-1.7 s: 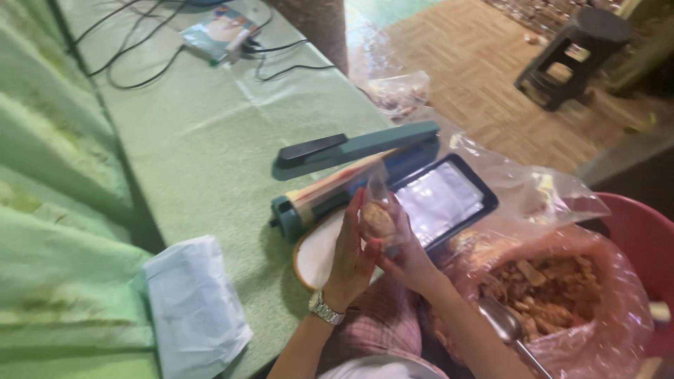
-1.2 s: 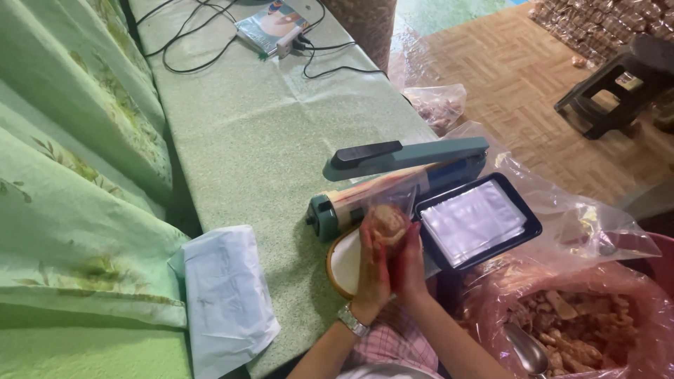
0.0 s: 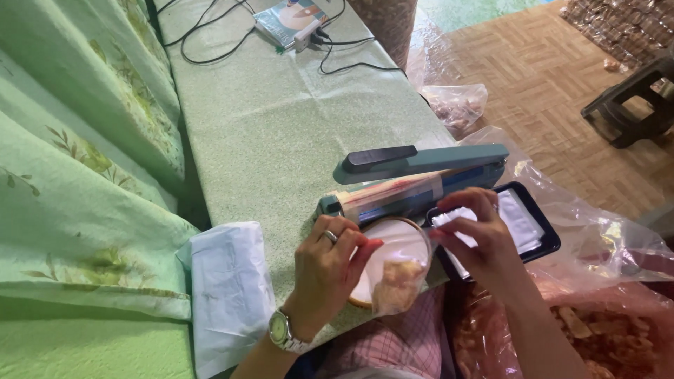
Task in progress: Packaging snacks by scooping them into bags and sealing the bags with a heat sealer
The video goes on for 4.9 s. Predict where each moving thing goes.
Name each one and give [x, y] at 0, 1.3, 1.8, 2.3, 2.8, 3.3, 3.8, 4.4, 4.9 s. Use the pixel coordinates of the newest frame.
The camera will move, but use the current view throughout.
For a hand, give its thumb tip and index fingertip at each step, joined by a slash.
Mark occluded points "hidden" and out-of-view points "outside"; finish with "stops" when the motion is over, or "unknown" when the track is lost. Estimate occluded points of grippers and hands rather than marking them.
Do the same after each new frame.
small clear snack bag: [398, 277] [388, 244] [387, 240] [388, 243] [385, 243] [385, 243] [384, 236] [382, 230] [402, 237]
left hand: [379, 238]/[360, 244] [358, 200]/[363, 191] [351, 201]/[362, 194] [359, 183]/[361, 181] [349, 186]/[358, 183] [354, 168]/[351, 162] [351, 166]/[353, 166] [352, 167]/[350, 174] [409, 116]/[400, 98]
right hand: [432, 234]/[437, 236] [392, 207]/[392, 192] [342, 146]/[344, 128] [340, 164]/[342, 154] [341, 156]/[338, 137] [360, 148]/[355, 125] [388, 220]/[391, 220] [380, 220]/[383, 216] [403, 255]/[408, 235]

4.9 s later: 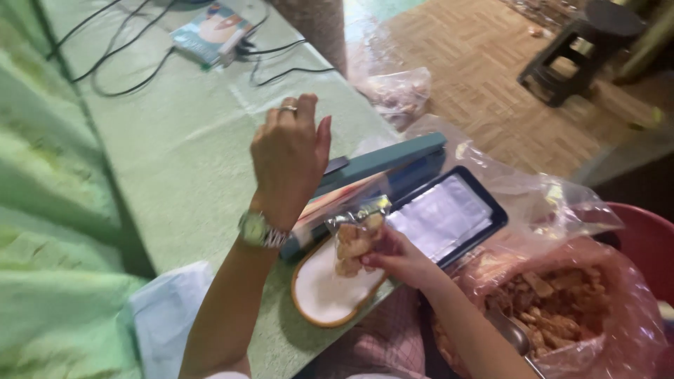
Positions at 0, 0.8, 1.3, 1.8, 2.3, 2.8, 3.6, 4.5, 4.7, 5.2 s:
small clear snack bag: hidden hidden [439, 210] [440, 221] [504, 270] [461, 305] hidden [433, 354] [457, 334] [473, 307]
metal scoop: [510, 334] [510, 334] [510, 334] [510, 334] [491, 335] [522, 335] [498, 337] [506, 333] [515, 328] [534, 330]
left hand: [329, 125]/[316, 108] [413, 225]/[418, 218] [397, 233]/[409, 227] [420, 220]/[417, 225] [489, 269]/[483, 267] [453, 318]/[450, 315] [430, 376]/[433, 370] [437, 359]/[432, 343] [462, 334]/[454, 329] [474, 309]/[480, 306]
right hand: [359, 260]/[361, 239] [489, 238]/[511, 222] [415, 251]/[422, 246] [451, 233]/[452, 228] [508, 363]/[517, 362] [546, 352]/[539, 333] [528, 346]/[517, 330] [530, 354]/[526, 339] [539, 355]/[537, 339] [543, 358]/[548, 343]

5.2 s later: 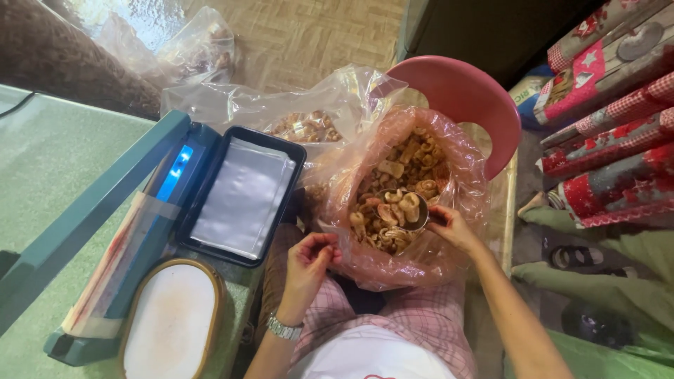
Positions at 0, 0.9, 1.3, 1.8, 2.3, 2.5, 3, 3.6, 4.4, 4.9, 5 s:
small clear snack bag: [332, 244] [380, 189] [395, 192] [396, 199] [380, 202] [377, 208] [361, 247] [267, 222] [134, 307] [137, 304] [143, 293]
metal scoop: [406, 210] [422, 215] [427, 201] [428, 202] [392, 223] [389, 244] [389, 244] [389, 244] [389, 244] hidden hidden
left hand: [333, 245]/[336, 238] [394, 205]/[395, 201] [398, 199]/[398, 195] [389, 196]/[387, 191] [383, 192]/[382, 186] [382, 192]/[382, 186] [374, 250]/[383, 215] [250, 287]/[197, 192] [117, 358]/[104, 314] [153, 332]/[80, 320] [160, 323]/[77, 321]
right hand: [423, 226]/[421, 211] [456, 233]/[450, 220] [454, 214]/[449, 214] [467, 208]/[458, 214] [418, 239]/[412, 217] [398, 229]/[416, 194] [352, 203]/[359, 204] [281, 257]/[305, 164] [189, 322]/[146, 260] [167, 269]/[149, 274] [185, 261]/[171, 262]

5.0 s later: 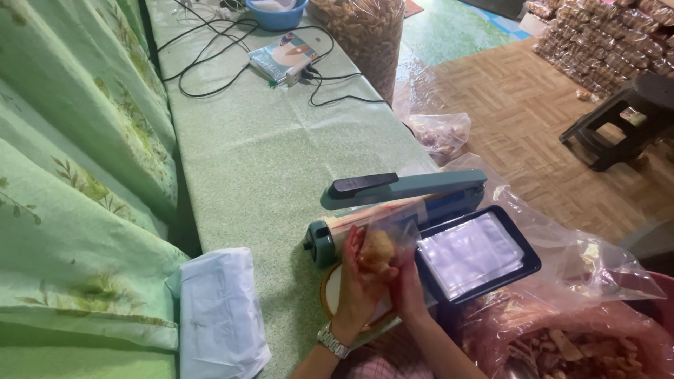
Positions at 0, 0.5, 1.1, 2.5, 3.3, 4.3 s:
small clear snack bag: [380, 246] [380, 247] [373, 262] [376, 279] [376, 257] [379, 261]
left hand: [400, 274]/[355, 228] [401, 271]/[361, 235] [399, 283]/[351, 230] [348, 235]/[333, 237] [344, 221]/[343, 217] [328, 186]/[339, 188]
right hand: [408, 252]/[387, 243] [407, 249]/[380, 243] [414, 249]/[379, 232] [384, 232]/[388, 232] [383, 210]/[379, 206] [318, 187]/[318, 163]

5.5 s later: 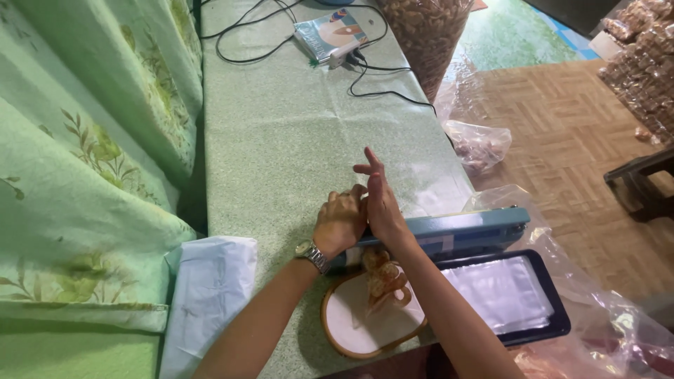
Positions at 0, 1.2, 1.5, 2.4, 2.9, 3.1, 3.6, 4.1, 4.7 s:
small clear snack bag: [384, 280] [380, 272] [380, 270] [511, 340] hidden hidden hidden hidden hidden
small clear snack bag: hidden hidden hidden hidden hidden hidden [485, 291] [488, 307] outside
left hand: [365, 209]/[363, 194] [367, 193]/[365, 185] [373, 192]/[367, 183] [498, 369]/[486, 291] [470, 332]/[474, 304] [461, 312]/[473, 301] [438, 301]/[452, 293] [469, 288]/[469, 289] outside
right hand: [380, 173]/[369, 148] [386, 259]/[387, 258] [384, 259]/[387, 254] [496, 359]/[518, 338] [590, 362]/[650, 371] [507, 331]/[521, 319] [467, 313]/[467, 313] outside/[587, 369] outside

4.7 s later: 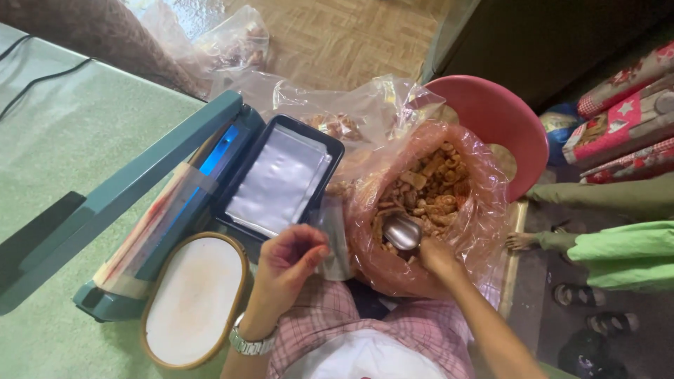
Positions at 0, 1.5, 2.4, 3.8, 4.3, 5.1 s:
small clear snack bag: [335, 242] [338, 243] [342, 250] [368, 203] [395, 189] [398, 189]
metal scoop: [402, 233] [406, 236] [394, 239] [435, 233] [442, 220] [441, 222]
left hand: [327, 249]/[324, 240] [344, 262]/[341, 256] [338, 257]/[338, 251] [385, 217]/[386, 215] [408, 206]/[408, 204] [404, 206]/[406, 204]
right hand: [428, 255]/[426, 249] [425, 240]/[415, 227] [417, 247]/[408, 239] [461, 255]/[449, 244] [464, 245]/[461, 237] [467, 245]/[464, 235]

